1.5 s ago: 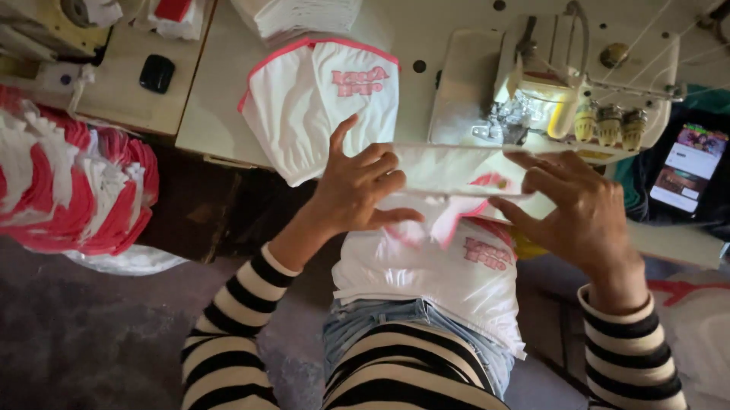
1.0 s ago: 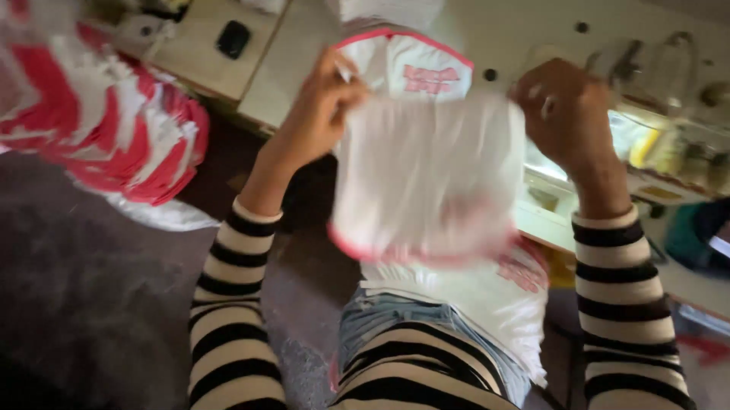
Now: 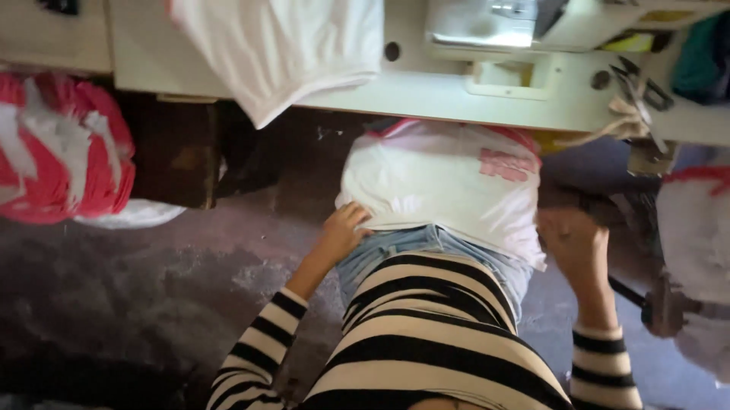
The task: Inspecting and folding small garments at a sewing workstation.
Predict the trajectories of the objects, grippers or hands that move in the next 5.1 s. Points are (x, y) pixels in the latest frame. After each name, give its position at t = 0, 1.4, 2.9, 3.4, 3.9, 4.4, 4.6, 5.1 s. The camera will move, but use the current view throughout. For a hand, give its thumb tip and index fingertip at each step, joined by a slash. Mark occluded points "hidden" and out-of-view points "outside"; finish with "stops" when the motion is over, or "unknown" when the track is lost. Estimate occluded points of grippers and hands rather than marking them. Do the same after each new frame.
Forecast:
white shorts with pink trim: (439, 188) (390, 169) (375, 57) (383, 44) (385, 38) (411, 59) (412, 55) (405, 41)
left hand: (375, 230)/(371, 218) (459, 122)/(460, 108) (509, 5)/(504, 4) (499, 20)/(509, 15) (503, 14)/(524, 17) outside outside (538, 39)/(544, 32)
right hand: (534, 218)/(535, 214) (463, 107)/(471, 87) (526, 23)/(526, 31) (504, 61)/(508, 57) (491, 91)/(489, 92) (491, 104)/(490, 102) (488, 100)/(490, 100) (480, 108)/(485, 111)

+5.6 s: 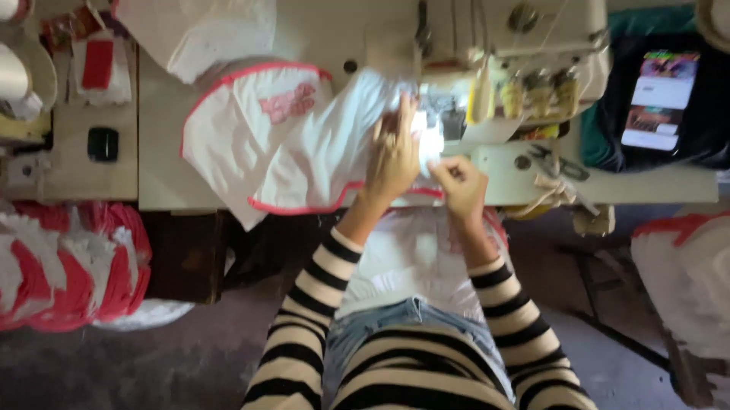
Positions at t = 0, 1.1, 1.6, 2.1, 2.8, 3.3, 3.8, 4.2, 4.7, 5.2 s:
white shorts with pink trim: (340, 150) (360, 151) (353, 153) (345, 124) (339, 119) (352, 167) (389, 171) (336, 255) (364, 247) (373, 251)
left hand: (419, 132)/(406, 96) (414, 225)/(419, 224) (410, 218)/(424, 198) (389, 154)/(412, 143) (381, 115)/(399, 90) (405, 216)/(391, 180) (427, 202)/(428, 174) (394, 173)/(392, 159) (357, 216)/(321, 199) (235, 300)/(215, 302)
right hand: (429, 162)/(433, 168) (433, 224)/(427, 218) (435, 205)/(435, 221) (432, 150)/(437, 170) (430, 144)/(429, 174) (407, 164)/(408, 181) (459, 141)/(456, 162) (373, 300)/(360, 285) (451, 209)/(454, 191) (504, 199)/(516, 194)

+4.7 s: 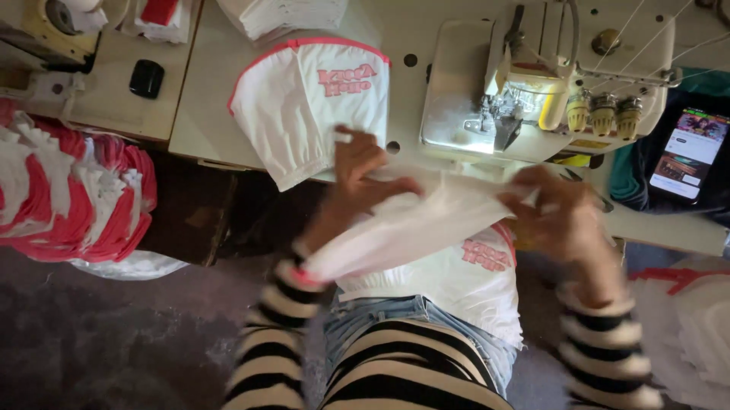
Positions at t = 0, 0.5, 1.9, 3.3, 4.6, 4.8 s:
white shorts with pink trim: (411, 225) (445, 218) (311, 81) stops
white shorts with pink trim: (445, 273) (445, 273) (426, 263) (405, 236) (375, 149) (370, 145)
left hand: (419, 191)/(385, 170) (309, 235)/(284, 235) (354, 295)/(354, 293) (440, 203)/(434, 195) (480, 132)/(473, 139) (473, 124)/(468, 122)
right hand: (501, 206)/(508, 189) (566, 199)/(579, 196) (489, 341)/(493, 327) (445, 194)/(442, 184) (489, 142)/(486, 145) (493, 139)/(492, 142)

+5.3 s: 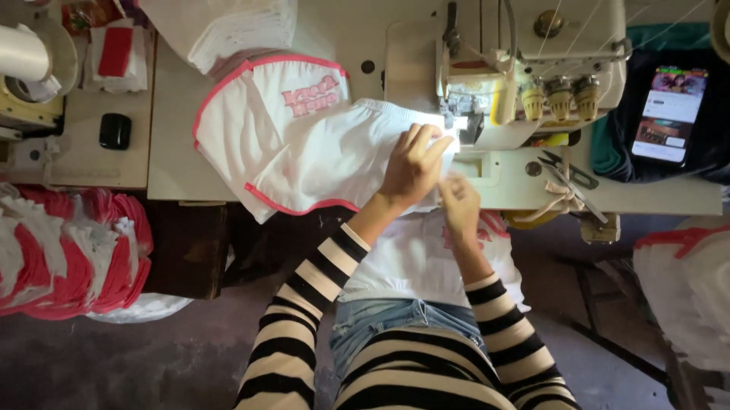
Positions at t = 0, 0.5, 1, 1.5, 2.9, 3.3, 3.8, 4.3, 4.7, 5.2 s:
white shorts with pink trim: (344, 159) (346, 164) (370, 171) (362, 156) (379, 155) (375, 130) (361, 111) (353, 152) (403, 182) (340, 249)
left hand: (438, 146)/(449, 143) (431, 127)/(443, 127) (434, 88)/(440, 49) (437, 137)/(431, 139) (430, 215)/(448, 198) (410, 186)/(433, 172) (401, 119)/(425, 97) (410, 199)/(401, 166) (462, 220)/(455, 187) (393, 149)/(379, 130)
right hand: (441, 178)/(444, 176) (441, 189)/(440, 189) (440, 189)/(438, 189) (439, 186)/(439, 188) (450, 207)/(446, 220) (452, 179)/(447, 198) (453, 146)/(457, 175) (417, 161)/(415, 177) (471, 154)/(469, 178) (376, 313)/(353, 286)

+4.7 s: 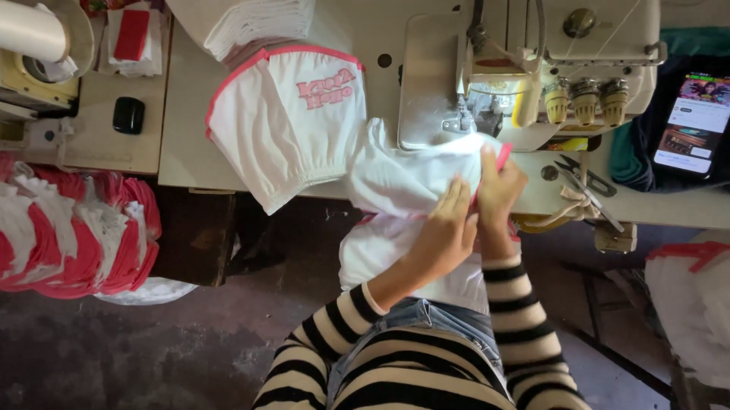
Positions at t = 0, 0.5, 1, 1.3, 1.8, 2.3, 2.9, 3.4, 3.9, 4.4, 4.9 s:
white shorts with pink trim: (416, 177) (366, 235) (376, 237) (398, 204) (297, 177) (276, 126) (276, 107) stops
white shorts with pink trim: (394, 256) (394, 256) (394, 256) (394, 256) (394, 256) (394, 256) (425, 256) (420, 251) (357, 266) (387, 229) (458, 208)
left hand: (473, 219)/(468, 185) (406, 143)/(393, 123) (391, 178)/(373, 165) (350, 228)/(320, 214) (176, 161)/(181, 159) (259, 206)/(256, 205) (357, 287)/(358, 283) (324, 269)/(323, 277) (263, 242)/(292, 212) (425, 197)/(417, 191) (355, 187)/(358, 158)
right hand: (485, 152)/(481, 176) (382, 308)/(360, 280) (457, 198)/(456, 195) (472, 198)/(500, 191) (343, 92)/(353, 100) (359, 179)/(342, 162) (514, 323)/(515, 310) (572, 292)/(574, 285) (459, 180)/(464, 177) (431, 194)/(428, 180) (584, 189)/(583, 184)

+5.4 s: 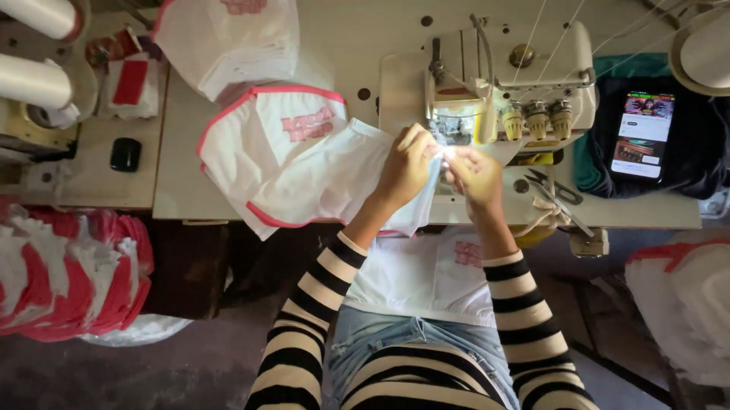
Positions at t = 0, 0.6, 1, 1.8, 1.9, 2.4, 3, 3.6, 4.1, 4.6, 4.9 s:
white shorts with pink trim: (342, 180) (342, 171) (345, 169) (376, 180) (378, 179) (361, 160) (361, 149) (371, 151) (369, 124) (358, 149) (357, 169)
left hand: (438, 146)/(430, 152) (426, 133)/(425, 116) (428, 159)/(447, 158) (427, 106)/(430, 79) (415, 102)/(418, 98) (457, 164)/(455, 151) (414, 163)/(419, 134) (419, 216)/(439, 202) (402, 144)/(427, 130) (409, 181)/(399, 152) (423, 230)/(411, 195)
right hand: (448, 152)/(446, 152) (453, 150)/(456, 151) (440, 194)/(437, 196) (437, 197)/(436, 205) (432, 201)/(433, 206) (432, 213)/(434, 219) (435, 194)/(437, 197) (441, 210)/(441, 217) (445, 155)/(448, 180) (420, 167)/(414, 177) (426, 185)/(423, 197)

